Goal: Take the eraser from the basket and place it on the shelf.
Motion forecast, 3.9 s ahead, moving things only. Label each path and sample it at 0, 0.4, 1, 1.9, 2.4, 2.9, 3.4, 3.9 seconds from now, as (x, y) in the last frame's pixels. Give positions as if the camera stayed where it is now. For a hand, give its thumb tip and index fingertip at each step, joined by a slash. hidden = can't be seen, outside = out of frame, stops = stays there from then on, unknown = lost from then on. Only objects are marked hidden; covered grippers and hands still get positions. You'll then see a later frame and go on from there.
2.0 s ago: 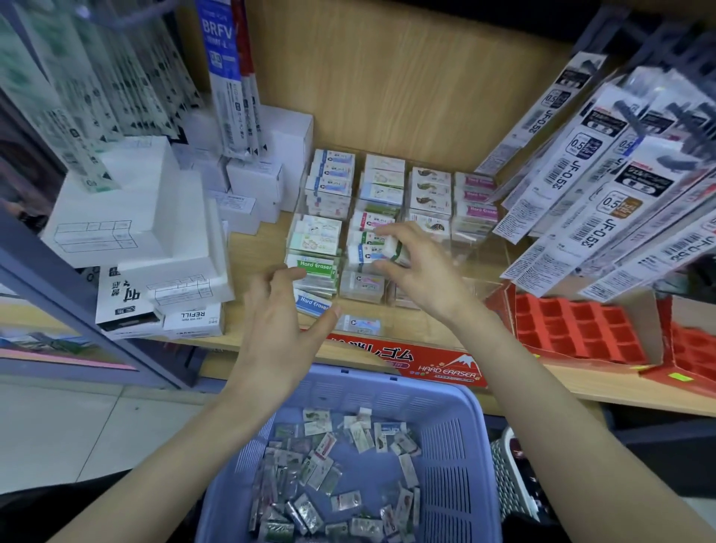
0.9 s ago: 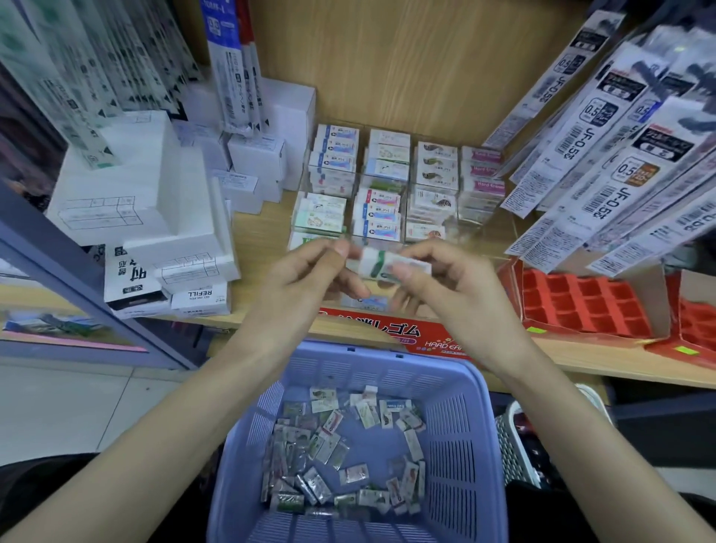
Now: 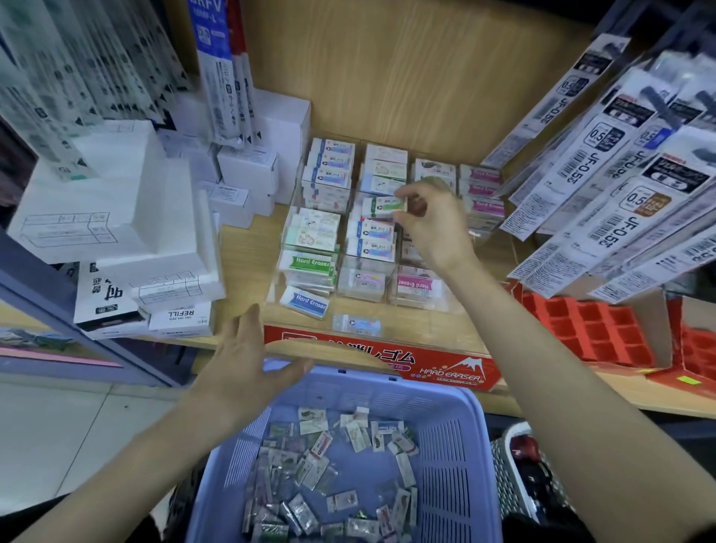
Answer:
white eraser with green label: (386, 206) (369, 211) hidden hidden hidden (380, 212) stops
pink Hard Eraser: hidden hidden hidden hidden hidden hidden (353, 401) (404, 408)
clear-wrapped blue eraser: hidden hidden hidden hidden hidden (327, 472) (387, 371) (375, 350)
clear-wrapped pink eraser: hidden hidden hidden hidden hidden hidden (394, 357) (366, 334)
left hand: (319, 359)/(276, 304) (312, 366)/(284, 313) (238, 488)/(214, 453) (226, 479)/(215, 447) (229, 478)/(216, 446) (345, 527)/(321, 427) (388, 394)/(400, 371) (362, 368)/(380, 347)
right hand: (395, 211)/(395, 192) (383, 208)/(379, 201) (330, 512)/(321, 493) (247, 483)/(254, 463) (266, 486)/(268, 472) (338, 447)/(329, 439) (415, 373)/(391, 354) (420, 386)/(396, 374)

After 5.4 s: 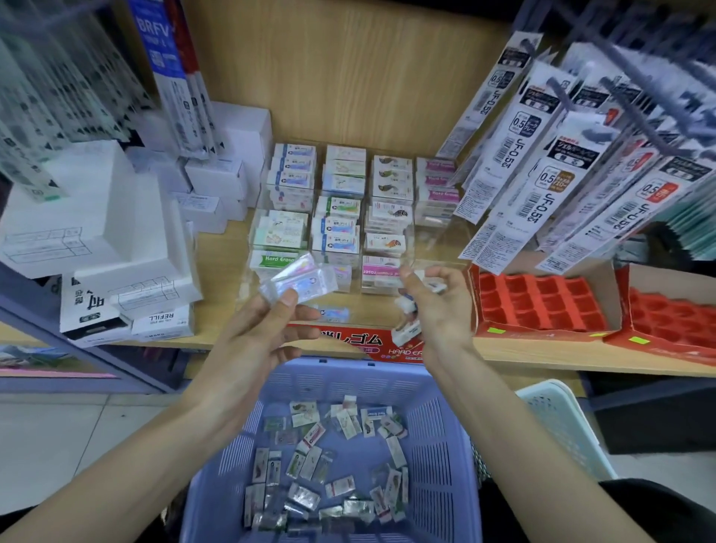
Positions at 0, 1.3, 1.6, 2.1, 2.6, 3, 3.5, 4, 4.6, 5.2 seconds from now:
clear-wrapped blue eraser: (304, 284) (335, 307) (344, 329) (371, 323) (361, 358) (356, 342) (329, 333) (277, 290) (311, 292) (325, 313)
clear-wrapped pink eraser: (291, 272) (333, 289) (341, 300) (325, 300) (327, 332) (326, 347) (304, 328) (335, 267) (329, 267) (329, 267)
white eraser with blue label: (407, 330) (382, 348) (389, 349) (393, 351) (392, 345) (402, 363) (374, 344) hidden hidden (400, 336)
white eraser with green illustration: hidden (392, 382) (392, 385) (405, 373) (400, 379) hidden hidden hidden hidden hidden
left hand: (293, 296)/(303, 301) (341, 318)/(351, 316) (318, 282)/(350, 303) (302, 285)/(309, 310) (324, 298)/(326, 349) (341, 334)/(345, 357) (326, 358)/(333, 300) (276, 309)/(282, 275) (318, 307)/(316, 273) (298, 327)/(255, 260)
right hand: (400, 263)/(424, 272) (359, 306)/(357, 315) (357, 325)/(360, 327) (380, 304)/(365, 296) (345, 332)/(359, 321) (368, 300)/(365, 318) (319, 349)/(326, 320) (335, 280)/(350, 268) (340, 280)/(337, 267) (338, 311)/(331, 301)

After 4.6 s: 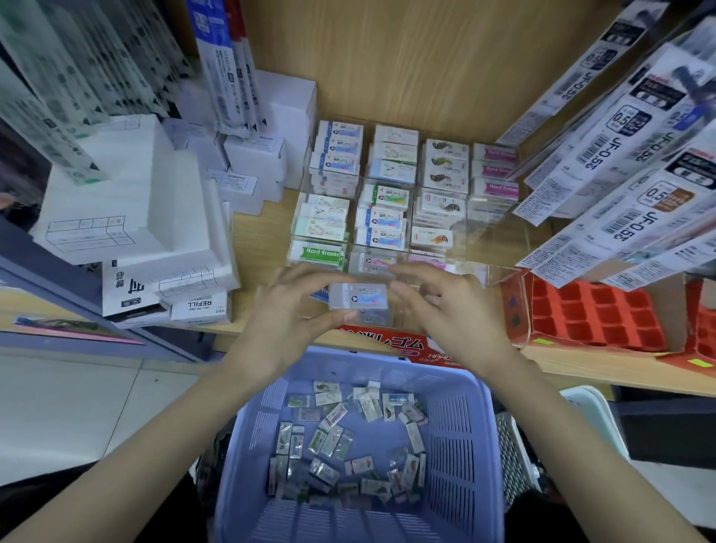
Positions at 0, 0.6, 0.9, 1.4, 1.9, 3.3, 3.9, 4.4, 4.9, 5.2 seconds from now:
clear-wrapped blue eraser: (359, 297) (367, 313) stops
white eraser with blue label: hidden (446, 344) (424, 314) (410, 312) (394, 320) (380, 237) stops
white eraser with green illustration: hidden hidden (438, 335) (444, 371) (437, 369) (408, 320) (389, 306) (389, 326) (489, 239) (431, 240)
left hand: (367, 314)/(364, 276) (341, 329)/(296, 252) (373, 307)/(339, 261) (391, 301)/(401, 342) (387, 344)/(382, 302) (411, 340)/(407, 304) (385, 323)/(372, 272) (390, 310)/(401, 283) (361, 271)/(357, 240) (356, 291)/(352, 251)
right hand: (388, 283)/(383, 266) (380, 312)/(372, 298) (432, 263)/(404, 273) (431, 314)/(414, 311) (406, 338)/(409, 306) (440, 307)/(431, 249) (386, 345)/(399, 302) (396, 334)/(388, 290) (490, 251)/(499, 230) (439, 245)/(439, 233)

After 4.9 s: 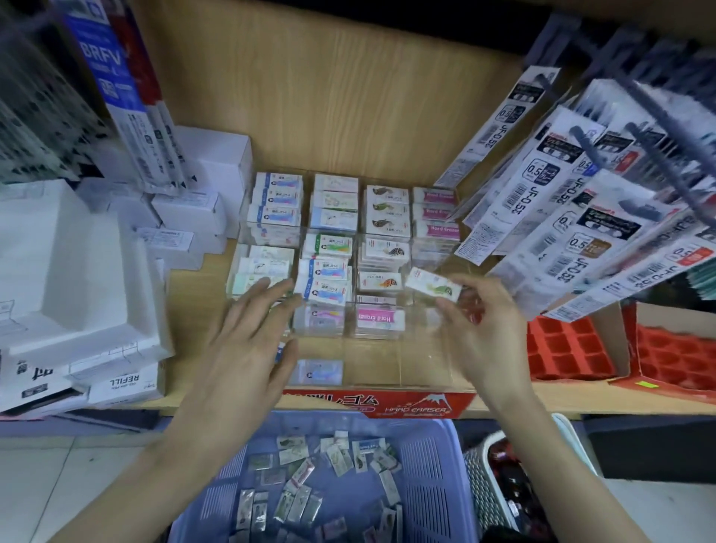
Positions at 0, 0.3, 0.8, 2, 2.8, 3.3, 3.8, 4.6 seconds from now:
white eraser with green illustration: (433, 286) (378, 288) stops
clear-wrapped green eraser: hidden hidden hidden hidden hidden hidden (293, 486) (355, 468)
left hand: (302, 332)/(298, 297) (301, 350)/(297, 306) (301, 354)/(306, 296) (216, 498)/(191, 450) (214, 500)/(192, 450) (212, 498)/(189, 448) (256, 531)/(235, 492) (270, 503)/(295, 499)
right hand: (436, 297)/(442, 275) (387, 292)/(386, 278) (353, 292)/(336, 272) (266, 515)/(291, 468) (274, 511)/(293, 479) (282, 496)/(283, 478) (292, 492)/(294, 478) (347, 502)/(354, 459)

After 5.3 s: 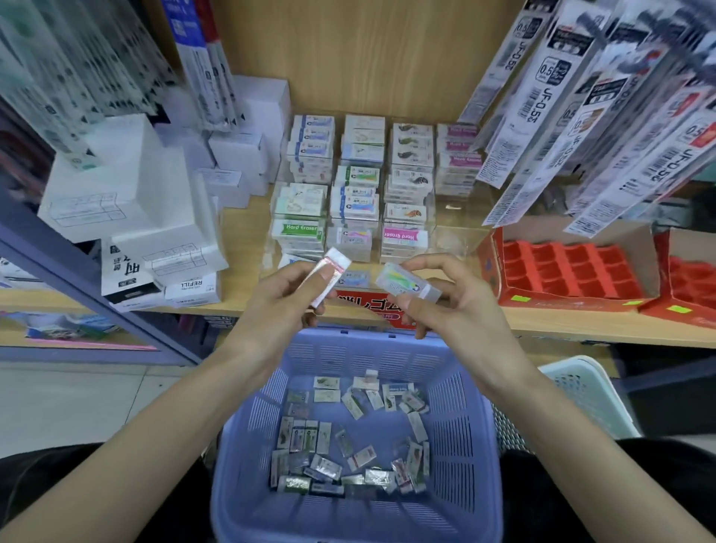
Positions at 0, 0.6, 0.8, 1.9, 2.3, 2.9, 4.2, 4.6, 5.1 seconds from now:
clear-wrapped green eraser: (407, 284) (397, 260) (387, 255) (347, 260) (342, 252) (343, 259) (350, 266) stops
white eraser with red stripe and pink label: (326, 277) (281, 223) (255, 224) (279, 236) (287, 236) (291, 240) (301, 247) (335, 252) (329, 241)
left hand: (327, 268)/(338, 277) (276, 209)/(295, 221) (252, 213)/(268, 227) (275, 226)/(290, 239) (310, 240)/(309, 240) (316, 248)/(310, 236) (295, 230)/(316, 241) (319, 241)/(332, 263) (327, 246)/(339, 258)
right hand: (394, 300)/(399, 271) (393, 268)/(410, 252) (388, 253)/(391, 230) (352, 243)/(345, 232) (345, 233)/(342, 224) (348, 264)/(348, 247) (380, 243)/(367, 239) (347, 244)/(358, 226) (334, 269)/(343, 239)

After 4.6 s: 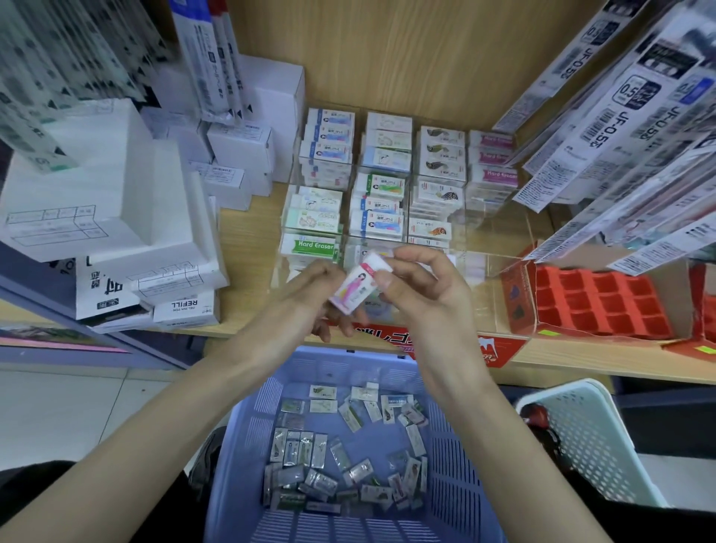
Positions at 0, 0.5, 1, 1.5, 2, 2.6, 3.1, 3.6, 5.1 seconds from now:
white eraser with red stripe and pink label: (360, 283) (356, 272) (415, 243) (386, 275) (490, 274) (482, 275) (478, 284) (452, 264) (488, 226)
left hand: (340, 267)/(356, 296) (354, 280)/(364, 291) (331, 309)/(278, 236) (327, 319)/(283, 239) (394, 304)/(374, 257) (395, 333)/(380, 330) (369, 348)/(372, 336) (455, 281)/(448, 240) (414, 326)/(401, 283)
right hand: (376, 277)/(389, 256) (361, 306)/(370, 270) (428, 263)/(429, 236) (402, 296)/(401, 266) (500, 298)/(504, 268) (497, 295)/(498, 271) (494, 304)/(498, 280) (475, 282)/(474, 257) (468, 240)/(458, 248)

